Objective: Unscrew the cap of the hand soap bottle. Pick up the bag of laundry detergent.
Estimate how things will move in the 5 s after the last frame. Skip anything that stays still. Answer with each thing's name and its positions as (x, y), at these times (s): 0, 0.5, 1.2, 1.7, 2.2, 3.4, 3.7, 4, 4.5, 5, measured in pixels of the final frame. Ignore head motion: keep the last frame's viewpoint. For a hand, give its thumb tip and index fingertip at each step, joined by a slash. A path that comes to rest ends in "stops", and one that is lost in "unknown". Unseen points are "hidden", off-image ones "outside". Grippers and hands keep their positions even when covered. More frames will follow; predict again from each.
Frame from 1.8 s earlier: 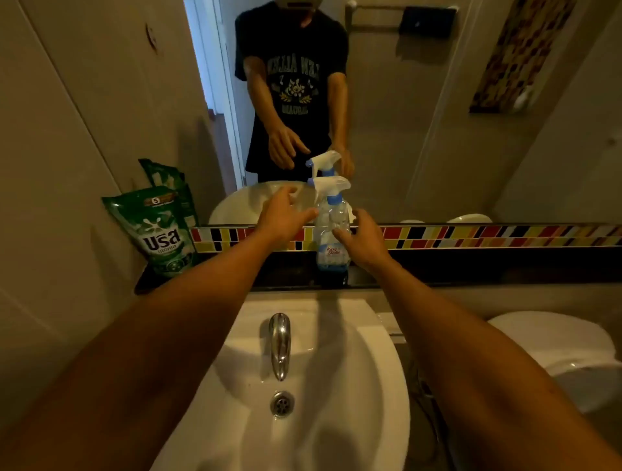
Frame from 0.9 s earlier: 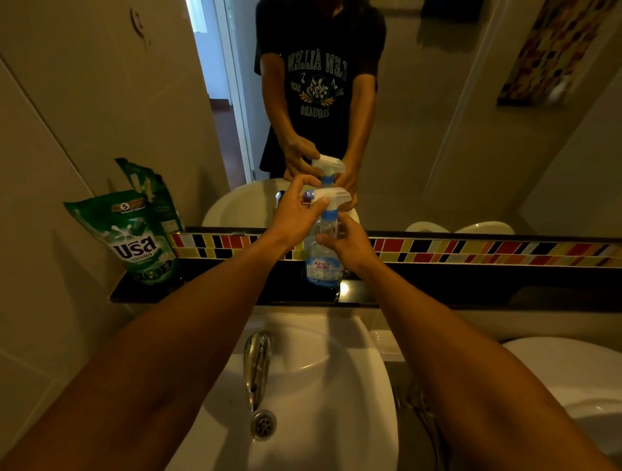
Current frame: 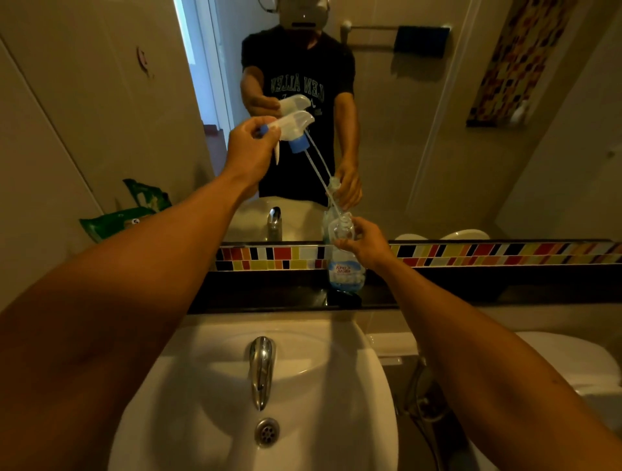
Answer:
clear plastic soap bottle with blue label: (345, 259) (347, 253) (331, 255) (310, 261) (292, 263) (298, 262) stops
white and blue spray nozzle: (291, 127) (250, 136) (236, 228) (237, 271) (244, 281) (249, 280) (251, 279) (251, 279) (251, 279) hidden
green laundry detergent pouch: (117, 226) (117, 226) (117, 226) (117, 226) (117, 226) (117, 226) (108, 255) (115, 250) (117, 250) (166, 248)
left hand: (276, 129)/(277, 123) (237, 142)/(237, 136) (228, 239)/(230, 239) (231, 277)/(232, 283) (238, 291)/(238, 290) (142, 287)/(133, 280) (110, 269)/(96, 254) (108, 258)/(103, 250) (111, 254)/(113, 256) (159, 232)/(161, 230)
right hand: (339, 244)/(340, 224) (341, 239)/(348, 218) (331, 238)/(335, 223) (308, 246)/(312, 232) (288, 250)/(291, 233) (201, 278)/(200, 264) (174, 261)/(180, 246) (170, 250)/(170, 239) (170, 250)/(165, 252) (214, 247)/(221, 231)

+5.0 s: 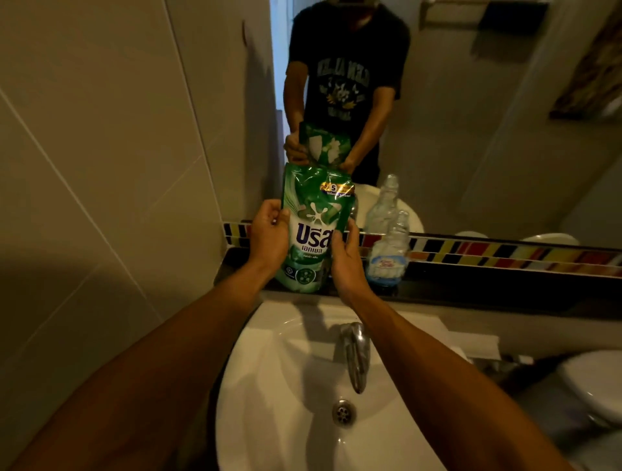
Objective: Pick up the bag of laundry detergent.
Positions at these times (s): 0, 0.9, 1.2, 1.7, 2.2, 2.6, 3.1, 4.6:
green laundry detergent pouch: (313, 227) (369, 227) (363, 228) (358, 232) (357, 229) (357, 227) (358, 224) (353, 222)
left hand: (285, 210)/(289, 208) (356, 194)/(355, 171) (349, 197)/(350, 169) (346, 199)/(349, 173) (351, 193)/(354, 170) (353, 191)/(358, 167) (355, 188)/(362, 166) (354, 182)/(361, 158)
right hand: (335, 229)/(339, 214) (371, 251)/(410, 216) (365, 252)/(400, 221) (362, 248)/(393, 224) (362, 245)/(392, 221) (364, 244)/(395, 221) (364, 240)/(393, 218) (363, 237)/(394, 219)

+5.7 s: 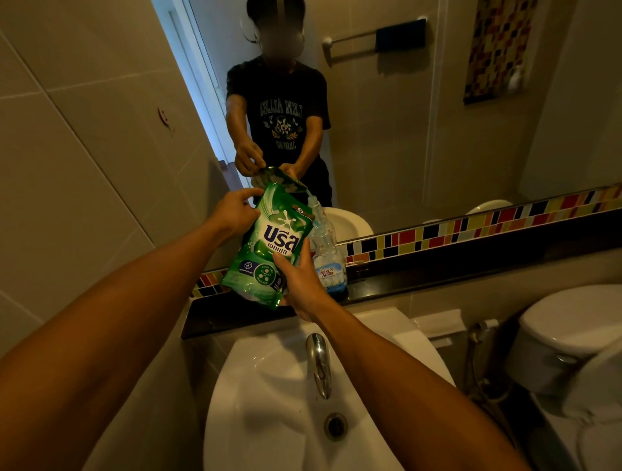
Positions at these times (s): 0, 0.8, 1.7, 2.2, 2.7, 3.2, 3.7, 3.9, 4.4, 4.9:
green laundry detergent pouch: (271, 246) (271, 244) (269, 242) (269, 241) (273, 244) (285, 258) (284, 268) (262, 274) (199, 278) (187, 280)
left hand: (257, 213)/(261, 193) (259, 210)/(263, 189) (257, 208)/(262, 188) (258, 206)/(263, 185) (260, 211)/(263, 190) (261, 240)/(258, 224) (259, 259)/(262, 256) (237, 266)/(240, 264) (176, 282)/(176, 278) (168, 292)/(163, 286)
right hand: (271, 255)/(301, 234) (273, 254)/(300, 233) (270, 253)/(298, 232) (269, 253)/(296, 230) (273, 257)/(300, 234) (285, 275)/(314, 244) (310, 255)/(315, 240) (290, 258)/(285, 252) (226, 257)/(219, 258) (212, 260)/(208, 257)

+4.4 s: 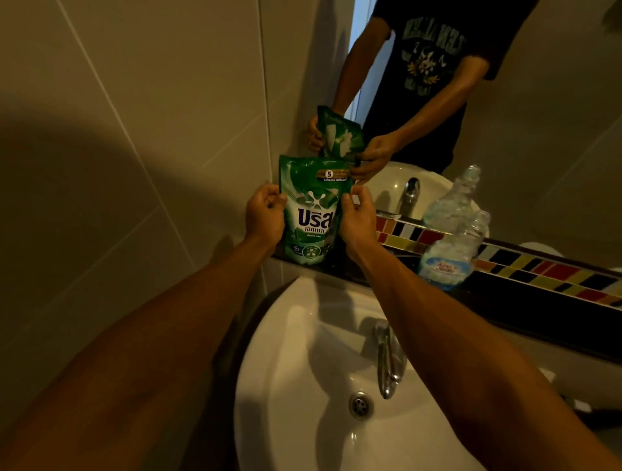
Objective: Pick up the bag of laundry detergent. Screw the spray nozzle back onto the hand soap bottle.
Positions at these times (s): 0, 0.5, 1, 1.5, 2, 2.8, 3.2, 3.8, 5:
clear plastic soap bottle with blue label: (454, 255) (454, 255) (454, 255) (454, 255) (450, 253) (469, 272) (498, 314) (509, 325) (489, 321)
white and blue spray nozzle: hidden (384, 255) (384, 255) (384, 255) (383, 253) (374, 232) (370, 187) (379, 164) (412, 110)
green laundry detergent pouch: (314, 208) (293, 201) stops
left hand: (283, 197)/(286, 194) (265, 201)/(265, 193) (312, 244)/(299, 234) (385, 265)/(373, 243) (392, 258)/(374, 240) (379, 242)/(366, 228) (377, 197)/(364, 178) (385, 174)/(373, 149) (416, 132)/(411, 89)
right hand: (346, 195)/(340, 193) (323, 189)/(320, 183) (353, 245)/(367, 226) (438, 281)/(465, 267) (450, 247)/(475, 226) (474, 253)/(483, 240) (495, 288)/(503, 271) (499, 300)/(508, 276) (477, 298)/(487, 268)

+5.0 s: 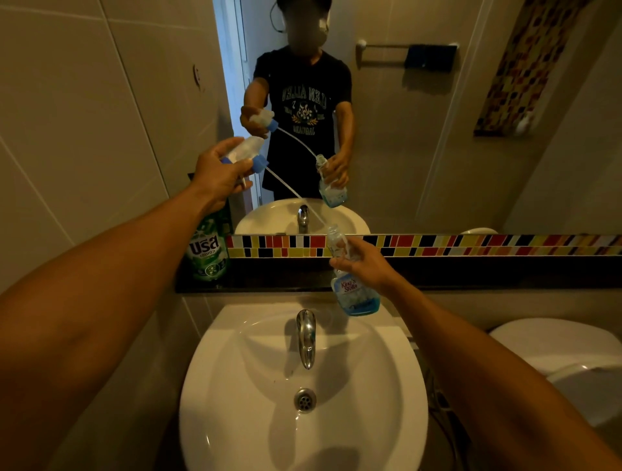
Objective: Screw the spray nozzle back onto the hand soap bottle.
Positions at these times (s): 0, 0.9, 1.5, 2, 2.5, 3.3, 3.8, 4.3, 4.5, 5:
clear plastic soap bottle with blue label: (352, 278) (327, 269) (322, 269) (325, 267) (325, 266) (320, 263) (318, 261) (314, 262) stops
white and blue spray nozzle: (247, 152) (299, 200) (293, 199) (298, 195) (299, 194) (295, 190) stops
left hand: (252, 164)/(245, 141) (304, 212)/(301, 189) (303, 213)/(295, 189) (305, 212)/(298, 187) (310, 207)/(298, 184) (307, 207)/(294, 181) stops
right hand: (332, 260)/(336, 241) (308, 248)/(312, 228) (300, 247)/(305, 224) (304, 244)/(308, 224) (305, 243)/(309, 224) (299, 239)/(304, 220) (297, 236)/(302, 218) (298, 238)/(301, 221) stops

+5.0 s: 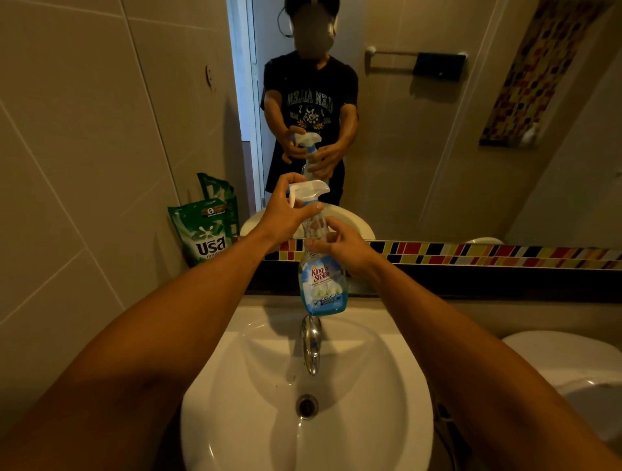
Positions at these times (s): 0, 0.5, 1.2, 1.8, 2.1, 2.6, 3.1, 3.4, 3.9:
clear plastic soap bottle with blue label: (322, 271) (321, 273) (320, 275) (323, 275) (329, 267) (340, 259) (352, 257) (358, 254) (361, 252)
white and blue spray nozzle: (309, 192) (307, 195) (302, 198) (307, 198) (315, 198) (341, 209) (355, 214) (360, 211) (364, 210)
left hand: (319, 208)/(304, 183) (315, 207)/(303, 184) (312, 213)/(299, 188) (315, 211)/(306, 188) (323, 212)/(314, 188) (327, 233)/(321, 217) (344, 264)/(340, 250) (354, 259)/(346, 246) (358, 261)/(349, 247)
right hand: (308, 244)/(311, 227) (308, 245)/(310, 228) (304, 250)/(306, 229) (309, 250)/(310, 232) (314, 245)/(317, 226) (335, 243)/(337, 227) (350, 243)/(352, 228) (356, 240)/(357, 224) (361, 241)/(363, 223)

